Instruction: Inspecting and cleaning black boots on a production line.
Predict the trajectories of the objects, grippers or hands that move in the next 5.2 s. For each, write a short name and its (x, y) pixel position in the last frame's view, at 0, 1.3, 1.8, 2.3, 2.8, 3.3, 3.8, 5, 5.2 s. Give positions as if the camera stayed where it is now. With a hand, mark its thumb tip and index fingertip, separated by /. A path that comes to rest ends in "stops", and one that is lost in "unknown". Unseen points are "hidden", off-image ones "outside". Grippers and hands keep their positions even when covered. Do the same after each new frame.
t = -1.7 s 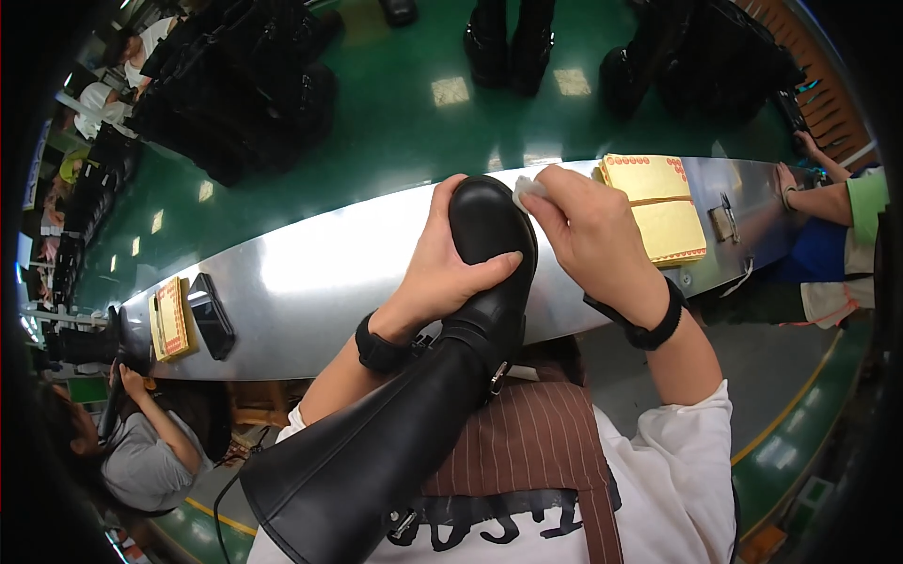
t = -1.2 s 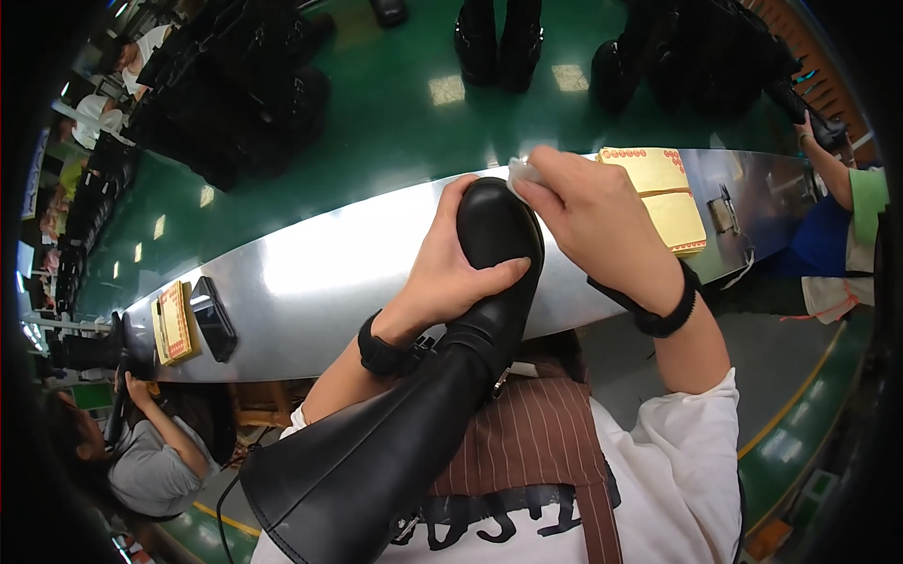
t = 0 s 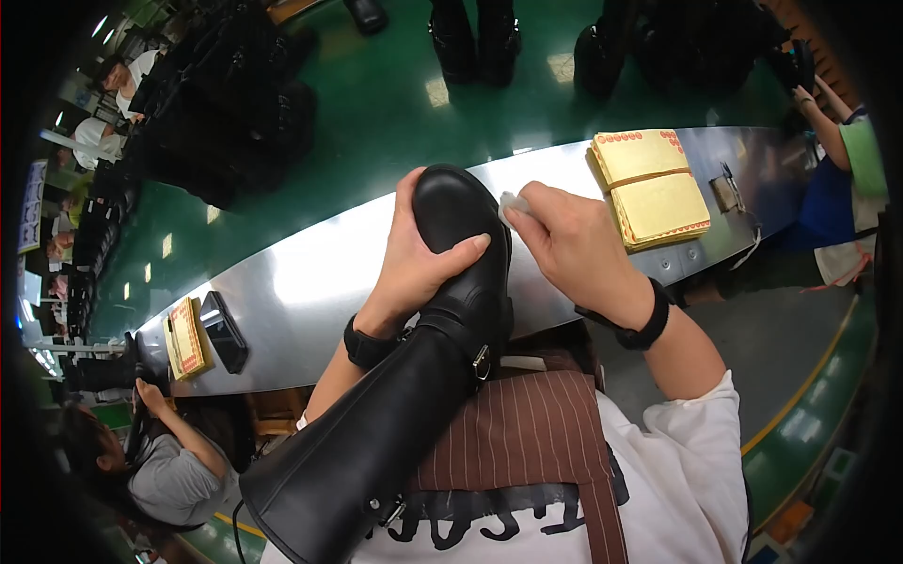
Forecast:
smooth black buckled boot: (409, 378) (394, 381) (395, 389) (384, 366) (379, 281) (381, 153) (270, 40) (276, 7) (276, 7)
small white cleaning pad: (512, 206) hidden hidden (585, 206) stops
left hand: (484, 242)/(434, 170) (478, 245)/(432, 172) (481, 247)/(432, 170) (457, 234)/(419, 176) (313, 177)/(305, 193) (390, 275)/(378, 238) (308, 109)/(296, 122) (449, 122)/(443, 132) (452, 153)/(447, 167)
right hand: (511, 210)/(530, 212) (475, 181)/(465, 169) (469, 182)/(462, 172) (492, 249)/(477, 212) (518, 390)/(464, 194) (498, 123)/(477, 72) (544, 276)/(545, 259) (549, 273)/(552, 267) (550, 270)/(556, 264)

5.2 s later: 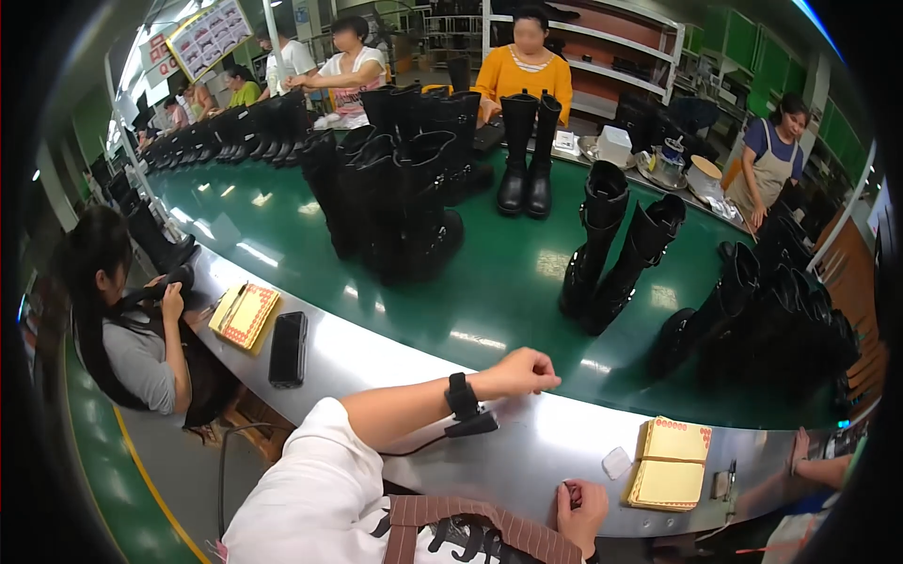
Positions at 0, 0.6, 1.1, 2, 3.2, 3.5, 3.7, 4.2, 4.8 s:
black quilted boot: (378, 211) (378, 211) (390, 203) (481, 411) (416, 441) (425, 451) (429, 448) (433, 401) (405, 372)
black quilted boot: (426, 204) (426, 204) (428, 198) (643, 412) (655, 460) stops
left hand: (559, 379)/(547, 384) (419, 240)/(386, 215) (397, 171)/(385, 199) (499, 444)/(424, 403) (334, 518)/(354, 511) (331, 527)/(338, 521) (333, 529)/(335, 516) (416, 422)/(390, 387) (439, 458)/(437, 434)
right hand: (564, 489)/(570, 488) (568, 486)/(574, 486) (569, 487)/(575, 488) (602, 455)/(614, 439) (510, 386)/(513, 401) (521, 395)/(522, 436) (519, 395)/(508, 420) (483, 392)/(488, 380) (462, 454)/(473, 452)

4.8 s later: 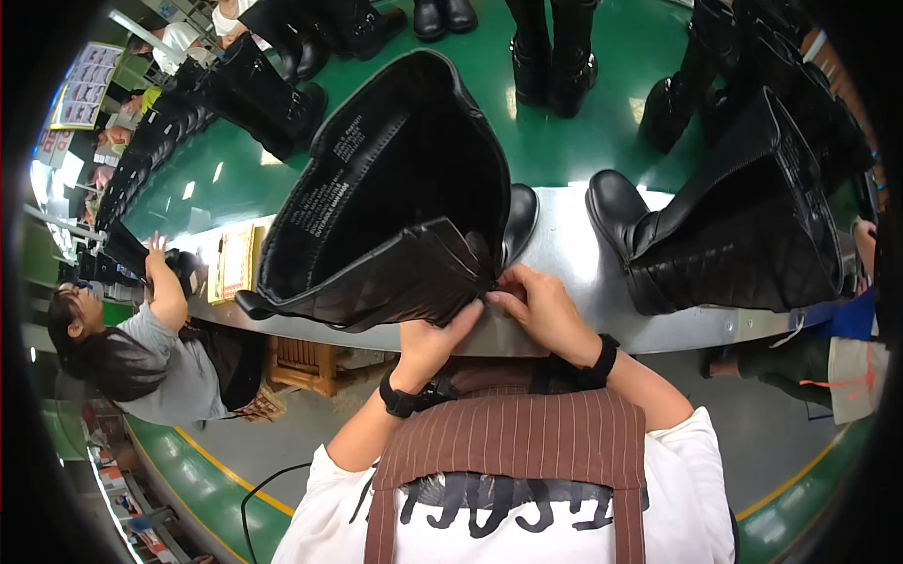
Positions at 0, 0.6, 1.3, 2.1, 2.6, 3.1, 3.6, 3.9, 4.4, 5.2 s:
black quilted boot: (395, 226) (389, 258) (403, 236) (423, 237) (446, 224) (499, 232) (401, 239) (467, 260) (461, 279) (427, 251)
metal thread snips: (799, 279) (799, 279) (799, 279) (799, 279) (783, 272) (866, 285) (857, 411) (724, 409) (615, 361) (827, 301)
left hand: (473, 309)/(459, 282) (491, 313)/(465, 259) (494, 301)/(483, 270) (455, 278)/(452, 272) (449, 276)/(440, 264) (448, 284)/(417, 252) (446, 282)/(434, 269) (444, 285)/(424, 256) (438, 296)/(410, 250) (444, 283)/(429, 261)
right hand: (497, 295)/(509, 289) (564, 230)/(575, 282) (523, 242)/(509, 287) (622, 389)/(613, 379) (783, 282)/(791, 281) (860, 298)/(857, 281) (845, 422)/(864, 391) (697, 438)/(756, 384) (639, 368)/(680, 330) (829, 383)/(862, 324)

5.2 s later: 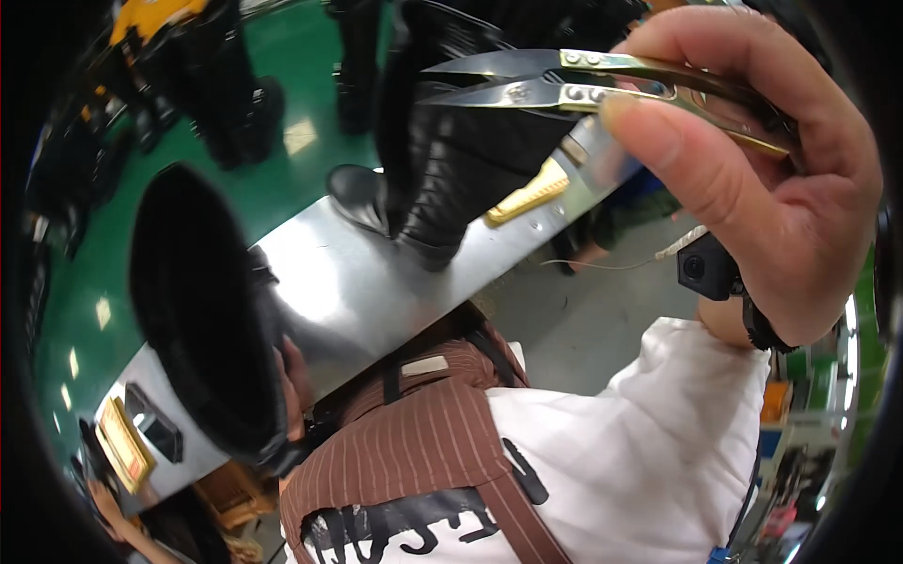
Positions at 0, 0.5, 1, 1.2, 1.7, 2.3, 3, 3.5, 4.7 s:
black quilted boot: (212, 317) (202, 317) (282, 298) (264, 300) (226, 304) (193, 308) (126, 373) (126, 381) (126, 381)
black quilted boot: (444, 155) (444, 155) (444, 155) (444, 155) (444, 155) (444, 155) (444, 155) (382, 57) (319, 131)
metal thread snips: (586, 82) (611, 141) (325, 293) (305, 284) (323, 272) (647, 28) (548, 120) (556, 138) (556, 138)
left hand: (270, 341)/(247, 329) (267, 339)/(255, 330) (273, 344)/(219, 327) unknown
right hand: (655, 146)/(646, 62) (658, 202)/(661, 112) (438, 298)/(428, 223) (415, 292)/(402, 219) (430, 279)/(398, 222) (667, 70)/(677, 25) (551, 125)/(558, 114) (398, 203)/(425, 97) (439, 321)/(532, 236)

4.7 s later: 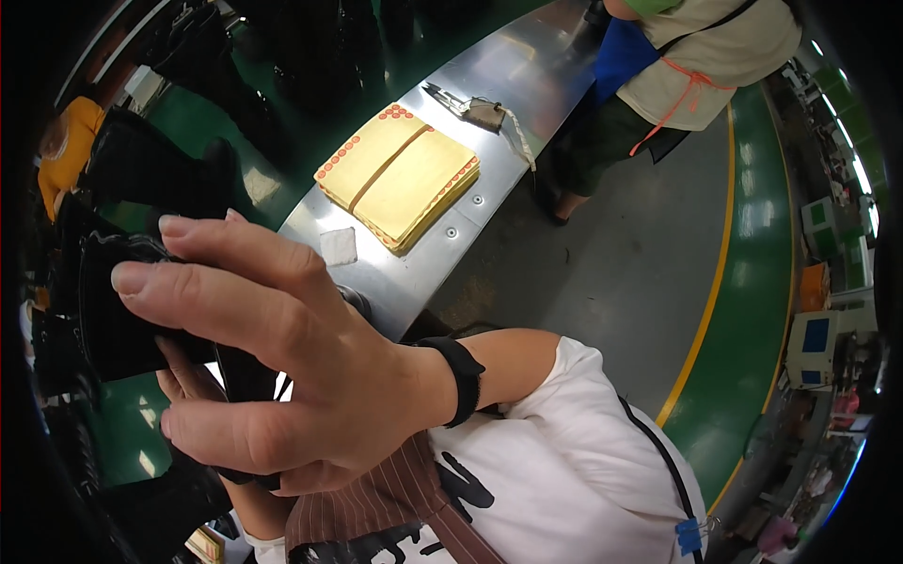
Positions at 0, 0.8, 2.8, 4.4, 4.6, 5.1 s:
black quilted boot: (141, 310) (200, 316) (272, 303) (305, 207) (272, 217) (209, 278)
left hand: (177, 364)/(181, 342) (180, 374)/(197, 345) (212, 381)/(210, 365) (291, 349)/(316, 370) (170, 417)/(233, 440) (109, 310)/(86, 237)
right hand: (249, 469)/(217, 437) (207, 366)/(234, 402) (386, 449)/(326, 354) (345, 317)/(333, 293) (342, 326)/(326, 287) (254, 79)/(234, 75)

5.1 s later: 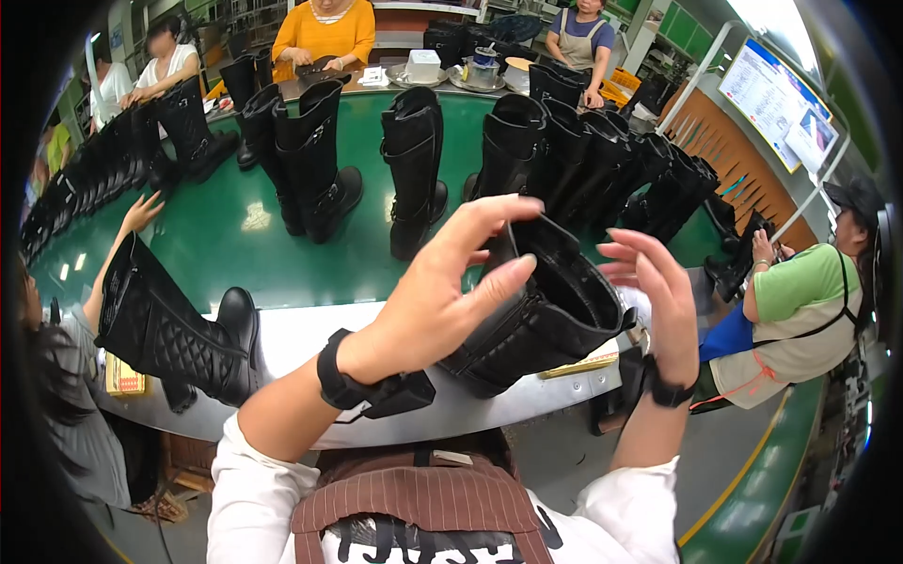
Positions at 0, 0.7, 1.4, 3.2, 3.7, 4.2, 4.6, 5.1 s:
black quilted boot: (176, 336) (176, 336) (176, 336) (186, 337) (196, 310) (219, 321) (275, 346) (284, 342)
black quilted boot: (536, 310) (538, 302) (533, 308) hidden (549, 326) (509, 313) (515, 343) (511, 333)
left hand: (526, 271)/(531, 215) (510, 275)/(508, 259) (506, 267)/(502, 254) (122, 311)/(116, 260) (170, 378)/(173, 307) (273, 370)/(266, 343) (343, 384)/(341, 357) (337, 383)/(338, 354)
right hand: (634, 262)/(615, 237) (549, 216)/(528, 247) (539, 223)/(526, 247) unknown

